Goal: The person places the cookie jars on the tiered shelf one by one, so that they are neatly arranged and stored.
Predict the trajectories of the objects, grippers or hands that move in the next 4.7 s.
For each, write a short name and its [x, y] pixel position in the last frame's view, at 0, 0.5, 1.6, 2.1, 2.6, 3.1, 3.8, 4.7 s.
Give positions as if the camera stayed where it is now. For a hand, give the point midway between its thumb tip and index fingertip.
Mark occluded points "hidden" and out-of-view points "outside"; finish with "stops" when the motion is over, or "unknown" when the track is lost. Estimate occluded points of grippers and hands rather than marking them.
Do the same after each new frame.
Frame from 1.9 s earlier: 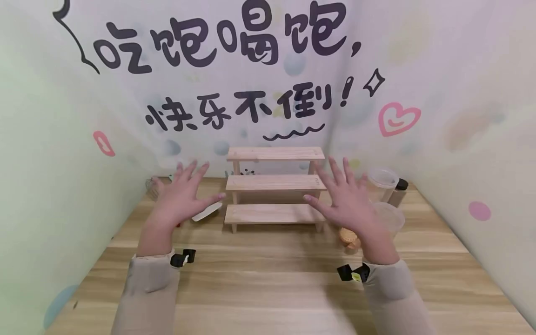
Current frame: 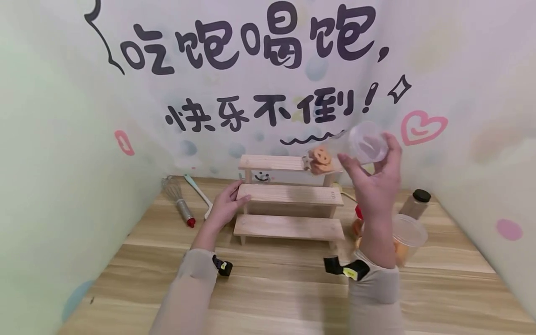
tall clear cookie jar: [345, 151] [280, 148] [260, 149] [262, 139] [265, 133] stops
right hand: [358, 144] [288, 142] [257, 150] [261, 148] [266, 153] [271, 146] [305, 176] [367, 206]

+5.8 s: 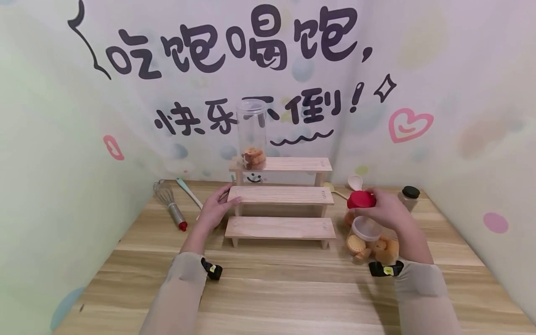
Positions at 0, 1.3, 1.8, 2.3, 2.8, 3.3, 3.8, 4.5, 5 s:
red-lidded cookie jar: [358, 207] [364, 159] [338, 152] [316, 159] [310, 158] [301, 157] [301, 157] [299, 151] [299, 148]
right hand: [357, 202] [372, 154] [345, 146] [320, 152] [307, 153] [300, 153] [296, 162] stops

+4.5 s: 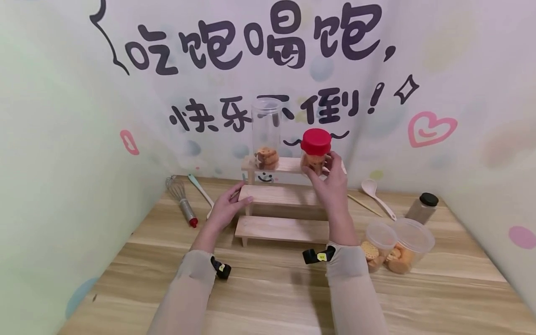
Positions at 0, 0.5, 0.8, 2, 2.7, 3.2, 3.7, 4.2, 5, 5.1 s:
right hand: [314, 159] [310, 159] [311, 161] [310, 162] [311, 161] [315, 151] [306, 154] [326, 178] [353, 233] [355, 238]

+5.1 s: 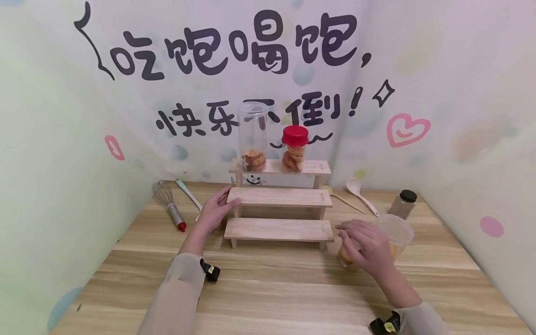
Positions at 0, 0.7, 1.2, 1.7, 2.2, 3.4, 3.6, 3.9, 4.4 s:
small clear cookie jar: [349, 248] [347, 239] [347, 238] [348, 234] [354, 233] [253, 246] [254, 245] [256, 241] [264, 184]
right hand: [339, 234] [345, 233] [344, 239] [344, 237] [349, 238] [254, 250] [253, 248] [256, 244] [265, 188]

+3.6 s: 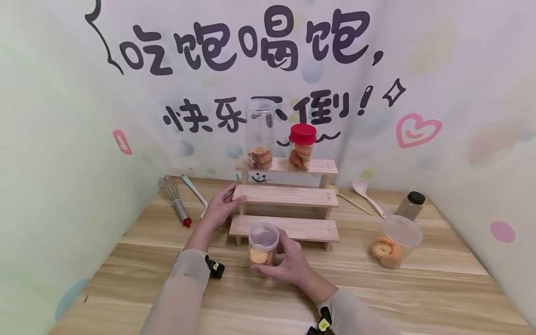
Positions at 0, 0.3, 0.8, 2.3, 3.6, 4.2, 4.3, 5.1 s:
small clear cookie jar: [264, 244] [266, 240] [279, 183] [264, 180] [263, 177] stops
right hand: [259, 247] [261, 242] [272, 186] [261, 182] [262, 182] [265, 182] [265, 181] [270, 169]

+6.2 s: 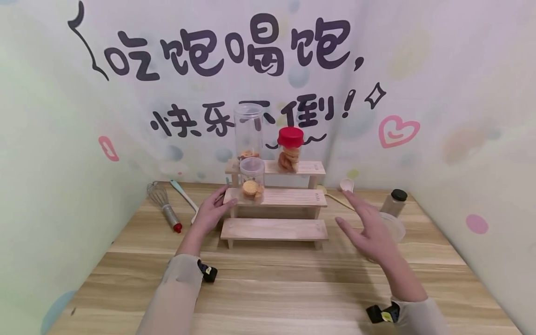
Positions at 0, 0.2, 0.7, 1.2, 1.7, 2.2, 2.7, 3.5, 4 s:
wide clear cookie jar: [386, 234] [386, 234] [380, 236] [373, 231] [372, 229] [368, 227] [367, 226] [365, 225] [368, 222]
right hand: [340, 206] [359, 211] [376, 219] [374, 222] [370, 225] [366, 229] stops

